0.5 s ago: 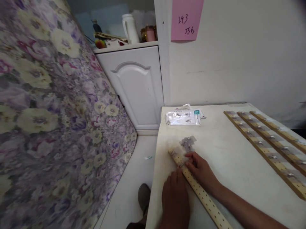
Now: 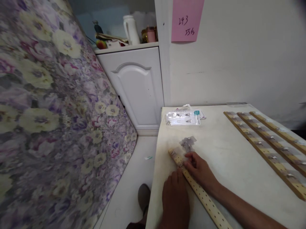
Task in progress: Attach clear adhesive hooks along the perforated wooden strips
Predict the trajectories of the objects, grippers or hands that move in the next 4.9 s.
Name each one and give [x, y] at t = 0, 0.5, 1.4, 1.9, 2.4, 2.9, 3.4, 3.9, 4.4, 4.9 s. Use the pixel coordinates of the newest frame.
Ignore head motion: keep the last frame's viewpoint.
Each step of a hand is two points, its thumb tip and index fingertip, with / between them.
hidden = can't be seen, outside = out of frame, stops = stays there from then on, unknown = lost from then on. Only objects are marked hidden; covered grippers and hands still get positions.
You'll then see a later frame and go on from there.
perforated wooden strip: [200, 193] [200, 193] [200, 193] [200, 195] [196, 190] stops
clear adhesive hook: [183, 163] [183, 163] [177, 155] stops
clear adhesive hook: hidden hidden hidden hidden hidden [189, 144] [203, 147] [213, 151] [195, 177] [189, 172]
clear adhesive hook: hidden hidden hidden hidden hidden hidden [202, 149] [207, 155] stops
left hand: [176, 185]/[180, 169] [177, 185]/[181, 170] [179, 186]/[180, 171] [178, 185]/[179, 173] [178, 185]/[178, 172] [179, 184]/[179, 174] [180, 182]/[180, 172] [182, 178]/[185, 178] [193, 182]/[196, 183] [186, 175]/[185, 181]
right hand: [186, 162]/[185, 158] [185, 163]/[185, 158] [200, 182]/[201, 179] [207, 210]/[206, 203] [196, 195]/[197, 187] [190, 147]/[189, 143] [204, 150]/[204, 151] [215, 151]/[215, 151] [197, 176]/[199, 175] [197, 172]/[196, 172]

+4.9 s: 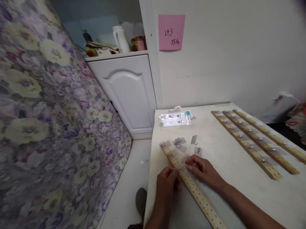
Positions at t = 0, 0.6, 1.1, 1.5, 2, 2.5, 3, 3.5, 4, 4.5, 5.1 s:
clear adhesive hook: [198, 151] [198, 151] [198, 151] [198, 151] [198, 151] [198, 151] [198, 151] [198, 151] [198, 151] [198, 151] [189, 171]
left hand: [179, 170]/[178, 177] [176, 172]/[177, 180] [176, 172]/[177, 178] [176, 172]/[178, 178] [177, 172]/[179, 177] [176, 171]/[179, 176] [177, 172]/[179, 176] [176, 173]/[177, 177] [176, 176]/[177, 182] [178, 181]/[178, 189] [187, 174]/[187, 170]
right hand: [188, 166]/[188, 167] [182, 162]/[179, 162] [182, 161]/[179, 158] [183, 161]/[179, 158] [183, 161]/[179, 158] [182, 162]/[180, 161] [180, 164]/[180, 161] [181, 163]/[181, 158] [204, 147]/[201, 146] [200, 150]/[200, 150] [196, 173]/[195, 173]

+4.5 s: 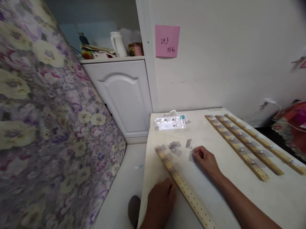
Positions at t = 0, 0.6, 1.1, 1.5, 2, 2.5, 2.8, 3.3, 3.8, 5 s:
clear adhesive hook: [193, 155] [184, 175] [181, 181] [180, 185] [184, 186] stops
left hand: [173, 186]/[173, 195] [182, 178]/[182, 175] [180, 176]/[179, 180] [179, 176]/[179, 182] [178, 183]/[178, 184] [178, 194]/[179, 196] [181, 191]/[182, 194] stops
right hand: [195, 154]/[195, 153] [190, 177]/[189, 177] [187, 186]/[185, 189] [184, 171]/[184, 170] [186, 177]/[186, 174] [187, 179]/[189, 177] [187, 178]/[190, 177] [187, 177]/[189, 178] [186, 180]/[188, 177] [186, 181]/[187, 176]

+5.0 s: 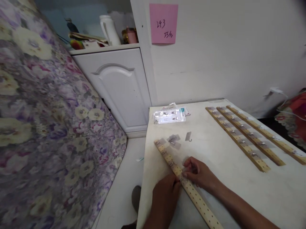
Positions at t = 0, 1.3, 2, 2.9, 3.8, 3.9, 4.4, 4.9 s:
perforated wooden strip: [186, 184] [185, 184] [179, 173] [175, 168] [171, 150] [175, 154] stops
clear adhesive hook: [182, 177] [171, 156] stops
clear adhesive hook: [188, 136] [188, 136] [188, 136] [186, 136] [184, 137] [180, 142] [177, 147] [185, 134]
left hand: [178, 183]/[180, 188] [175, 184]/[175, 190] [174, 182]/[174, 188] [176, 178]/[176, 186] [167, 164]/[167, 165] [168, 162]/[167, 159] [169, 160]/[168, 155] [169, 161]/[168, 156]
right hand: [185, 174]/[185, 168] [191, 190]/[193, 186] [180, 177]/[183, 172] [189, 135]/[185, 133] [187, 138]/[184, 137] [184, 143]/[181, 142] [179, 149]/[177, 148] [189, 138]/[185, 133]

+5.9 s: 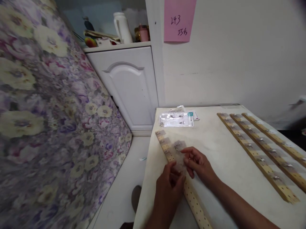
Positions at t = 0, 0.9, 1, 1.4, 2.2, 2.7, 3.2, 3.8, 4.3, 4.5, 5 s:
clear adhesive hook: [180, 160] [184, 179] stops
left hand: [181, 176]/[177, 165] [180, 186]/[179, 186] [180, 185]/[179, 187] [180, 184]/[180, 189] [179, 184]/[179, 189] [179, 185]/[179, 190] [180, 186]/[181, 190] [178, 185]/[179, 191] stops
right hand: [185, 159]/[184, 155] [187, 175]/[188, 175] [188, 176]/[188, 175] [189, 175]/[188, 174] [189, 175]/[188, 175] [186, 177]/[187, 174] [186, 178]/[187, 173] [186, 177]/[188, 174] [185, 178]/[187, 173] [186, 177]/[186, 172] [188, 155]/[189, 154]

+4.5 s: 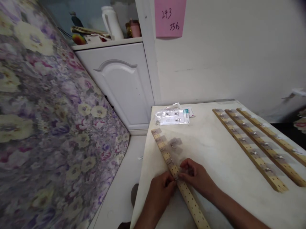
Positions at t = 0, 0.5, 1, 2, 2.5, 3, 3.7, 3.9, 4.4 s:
clear adhesive hook: [178, 151] [178, 151] [180, 149] [191, 199] [193, 201] [191, 199] stops
left hand: [175, 182]/[174, 188] [175, 184]/[175, 190] [175, 185]/[174, 190] [182, 209]/[183, 211] [186, 207]/[187, 210] [185, 204]/[186, 209] stops
right hand: [181, 175]/[182, 169] [184, 153]/[184, 151] [183, 151]/[185, 151] [193, 190]/[196, 190] [195, 191]/[195, 191] [195, 191]/[196, 192] [194, 195]/[195, 192] [194, 195]/[196, 192] [193, 195]/[193, 190]

